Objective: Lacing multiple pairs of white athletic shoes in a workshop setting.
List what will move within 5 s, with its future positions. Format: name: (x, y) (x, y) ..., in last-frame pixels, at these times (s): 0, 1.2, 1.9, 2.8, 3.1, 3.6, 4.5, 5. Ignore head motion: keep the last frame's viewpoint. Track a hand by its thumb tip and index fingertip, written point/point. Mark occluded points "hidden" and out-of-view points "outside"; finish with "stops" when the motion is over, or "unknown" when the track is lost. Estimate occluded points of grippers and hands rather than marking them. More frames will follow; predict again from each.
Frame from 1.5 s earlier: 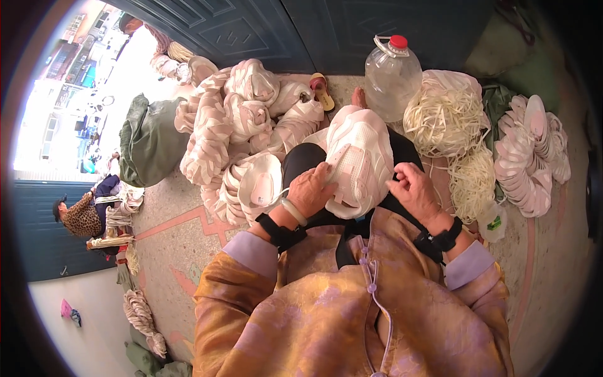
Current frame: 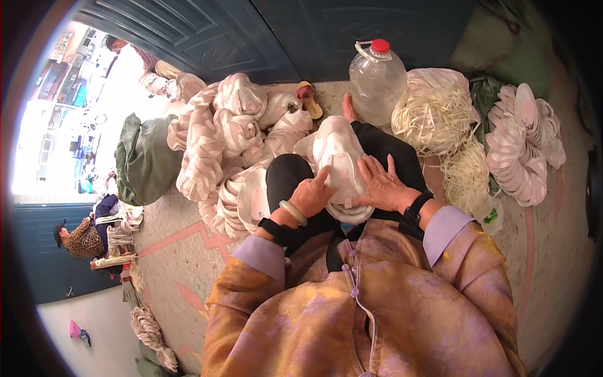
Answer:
white and pink shoe upper: (339, 170) (350, 163) stops
flat white shoelace: hidden hidden (396, 153) (349, 182) (360, 185) (351, 180) (353, 154) (351, 154)
left hand: (333, 189)/(328, 169) (331, 209)/(333, 167) (362, 211)/(374, 192) (342, 186)/(341, 191) (333, 198)/(333, 200) (351, 188)/(352, 185) (347, 158)/(341, 155) (346, 157)/(341, 154)
right hand: (353, 201)/(363, 158) (419, 145)/(417, 140) (379, 204)/(371, 194) (355, 190)/(354, 183) (389, 175)/(390, 176) (360, 187)/(354, 172) (364, 153)/(366, 152) (360, 148)/(365, 151)

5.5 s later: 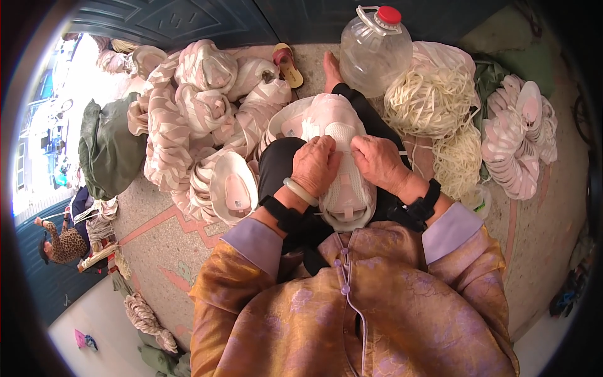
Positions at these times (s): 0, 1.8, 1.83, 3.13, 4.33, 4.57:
white and pink shoe upper: (344, 162) (329, 120) (329, 121) (343, 162) stops
flat white shoelace: (344, 152) hidden hidden (346, 159) (332, 155) (315, 160)
left hand: (336, 155)/(331, 151) (373, 138)/(372, 133) (374, 139)/(372, 134) (336, 169)/(332, 159) (261, 156)/(259, 158) (190, 180)/(189, 185)
right hand: (355, 148)/(360, 150) (368, 137)/(368, 132) (368, 137)/(367, 132) (352, 159)/(355, 153) (373, 157)/(368, 146) (378, 154)/(374, 142)

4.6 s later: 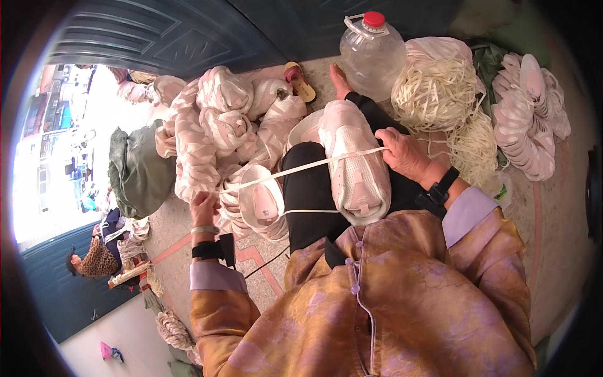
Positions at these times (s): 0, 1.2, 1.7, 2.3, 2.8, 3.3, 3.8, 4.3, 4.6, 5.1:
flat white shoelace: (330, 160) (339, 157) (369, 144) (352, 155) (359, 150) (360, 149) (360, 149) (360, 149) (358, 152) (346, 154)
left hand: (218, 190)/(218, 194) (148, 173)/(148, 168) (86, 173)/(86, 169) (188, 175)/(187, 179) (358, 176)/(359, 172) (360, 176)/(359, 172) (359, 176)/(362, 166) (359, 176)/(360, 168) (357, 173)/(360, 164) (314, 159)/(318, 165)
right hand: (387, 148)/(380, 137) (562, 138)/(560, 127) unknown

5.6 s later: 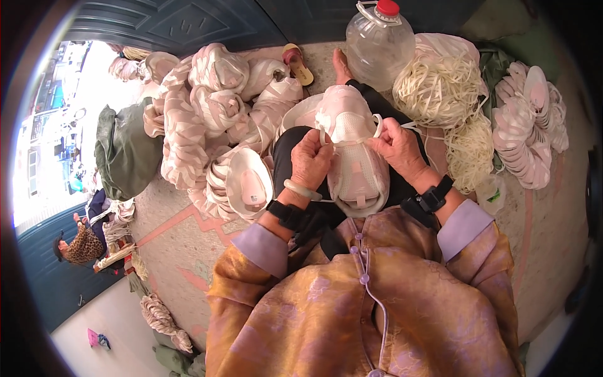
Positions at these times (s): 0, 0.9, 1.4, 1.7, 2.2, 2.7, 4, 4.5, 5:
flat white shoelace: (349, 143) (341, 141) (341, 142) (343, 138) (342, 143) (337, 149) (351, 152) (354, 140) (354, 149)
left hand: (331, 144)/(332, 144) (330, 139)/(328, 137) (335, 141)/(332, 135) (335, 139)/(326, 131) (343, 157)/(335, 146) (328, 159)/(328, 151) (332, 161)/(333, 145) (331, 157)/(323, 145) (336, 149)/(337, 137)
right hand: (374, 143)/(381, 135) (356, 165)/(350, 143) (354, 166)/(349, 144) (356, 164)/(350, 141) (356, 163)/(350, 143) (342, 158)/(341, 143) (386, 189)/(389, 188) (460, 201)/(464, 202) (386, 169)/(389, 162)

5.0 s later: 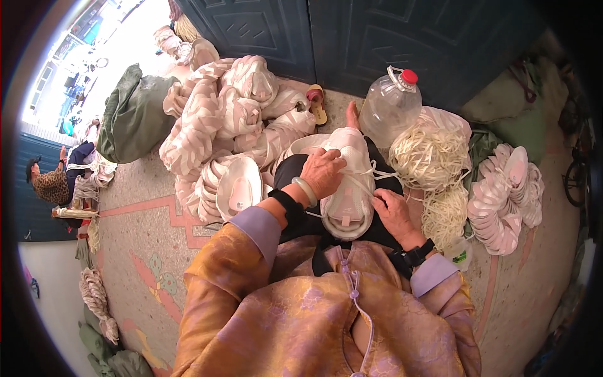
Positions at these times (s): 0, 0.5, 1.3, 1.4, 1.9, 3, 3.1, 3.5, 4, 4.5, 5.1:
flat white shoelace: (352, 177) (353, 181) (355, 192) (360, 193) (359, 175) (369, 187) (370, 188) (373, 183) (337, 181) (341, 178) (347, 175)
left hand: (337, 174)/(341, 164) (342, 168)/(345, 162) (344, 156)/(345, 159) (342, 161)/(343, 162) (348, 172)/(345, 147) (358, 186)/(363, 174) (359, 189)/(361, 183) (360, 189)/(359, 186) (195, 220)/(191, 226) (145, 195)/(151, 199) (122, 188)/(128, 191)
right hand: (375, 199)/(378, 196) (371, 200)/(375, 199) (406, 247)/(408, 248) (425, 262)/(425, 264) (357, 194)/(371, 164) (374, 193)/(368, 184) (373, 194)/(367, 186) (371, 193)/(369, 180) (361, 194)/(370, 185) (377, 167)/(372, 186) (369, 170)/(369, 171)

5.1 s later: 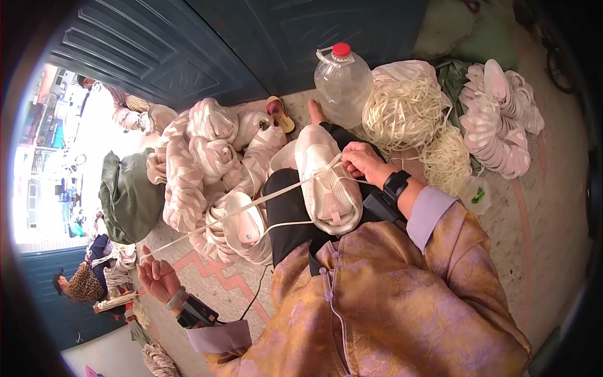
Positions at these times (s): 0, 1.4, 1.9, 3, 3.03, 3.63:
flat white shoelace: (318, 173) (309, 188) (317, 183) (321, 185) (321, 185) (313, 174)
left hand: (138, 265)/(144, 266) (144, 315)/(152, 320) (136, 295)/(143, 298) (242, 177)/(243, 170) (248, 175)/(249, 168) (310, 174)/(307, 161)
right hand: (342, 157)/(343, 158) (340, 190)/(342, 171) (354, 187)/(356, 180) (508, 113)/(497, 96) (484, 116)/(472, 97) (317, 172)/(309, 173)

